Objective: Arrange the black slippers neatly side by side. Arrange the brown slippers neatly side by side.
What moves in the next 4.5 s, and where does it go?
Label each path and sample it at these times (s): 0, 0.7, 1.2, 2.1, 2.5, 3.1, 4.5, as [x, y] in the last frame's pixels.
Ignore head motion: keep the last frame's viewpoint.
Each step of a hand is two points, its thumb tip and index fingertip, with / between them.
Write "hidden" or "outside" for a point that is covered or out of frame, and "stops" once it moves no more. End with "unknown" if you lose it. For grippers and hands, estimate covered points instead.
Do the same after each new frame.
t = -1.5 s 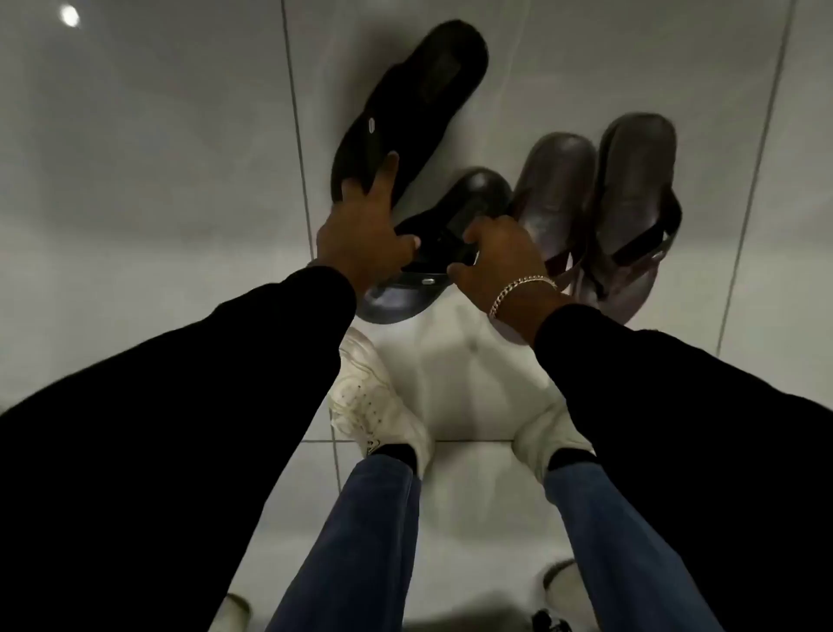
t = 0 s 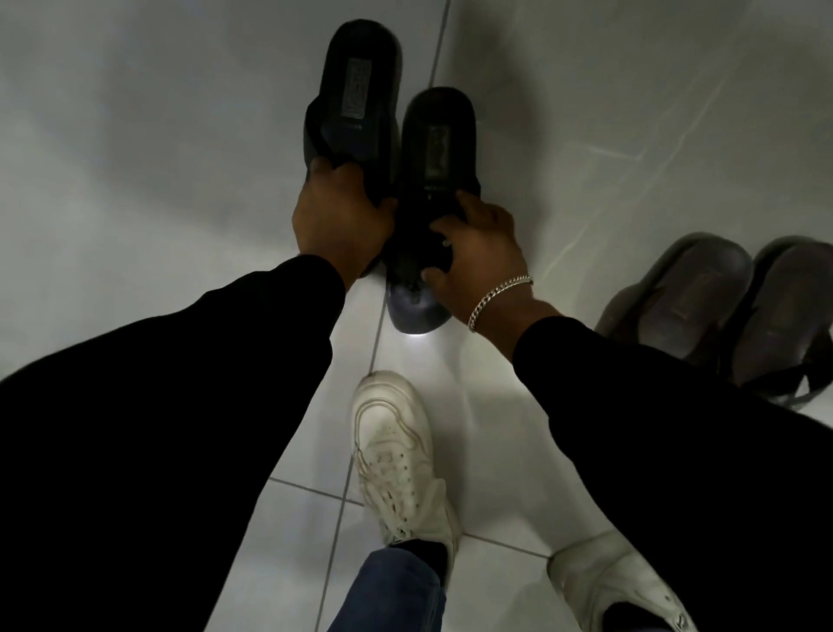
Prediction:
black slipper: [351, 141] [321, 135] [319, 157] [319, 157] hidden hidden hidden
black slipper: [432, 208] [407, 155] [412, 163] [412, 163] [412, 163] [412, 163] hidden
pair of brown slippers: [735, 319] [735, 319] [735, 319] [714, 361] [816, 316] outside outside
left hand: [386, 192]/[362, 194] [327, 172]/[326, 183] [438, 198]/[441, 172] [612, 310]/[625, 237] [692, 285]/[697, 208] [766, 247]/[767, 166] outside
right hand: [433, 268]/[435, 227] [409, 207]/[407, 170] [503, 221]/[503, 181] [717, 377]/[736, 370] outside outside outside

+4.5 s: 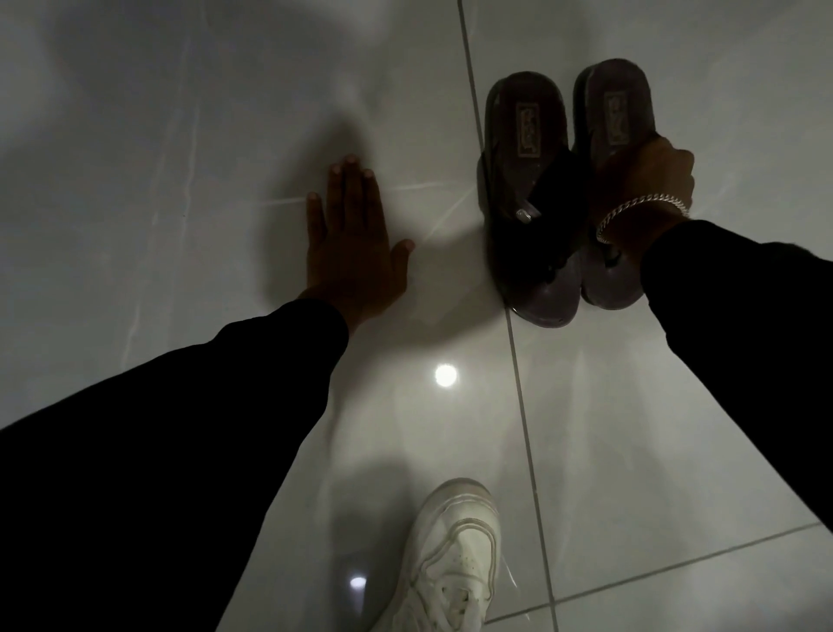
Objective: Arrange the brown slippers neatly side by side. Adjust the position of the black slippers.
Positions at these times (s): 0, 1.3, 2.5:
left hand: [406, 242]/[362, 171] outside outside
right hand: [595, 159]/[637, 154] [66, 368]/[43, 291] [61, 375]/[34, 289]

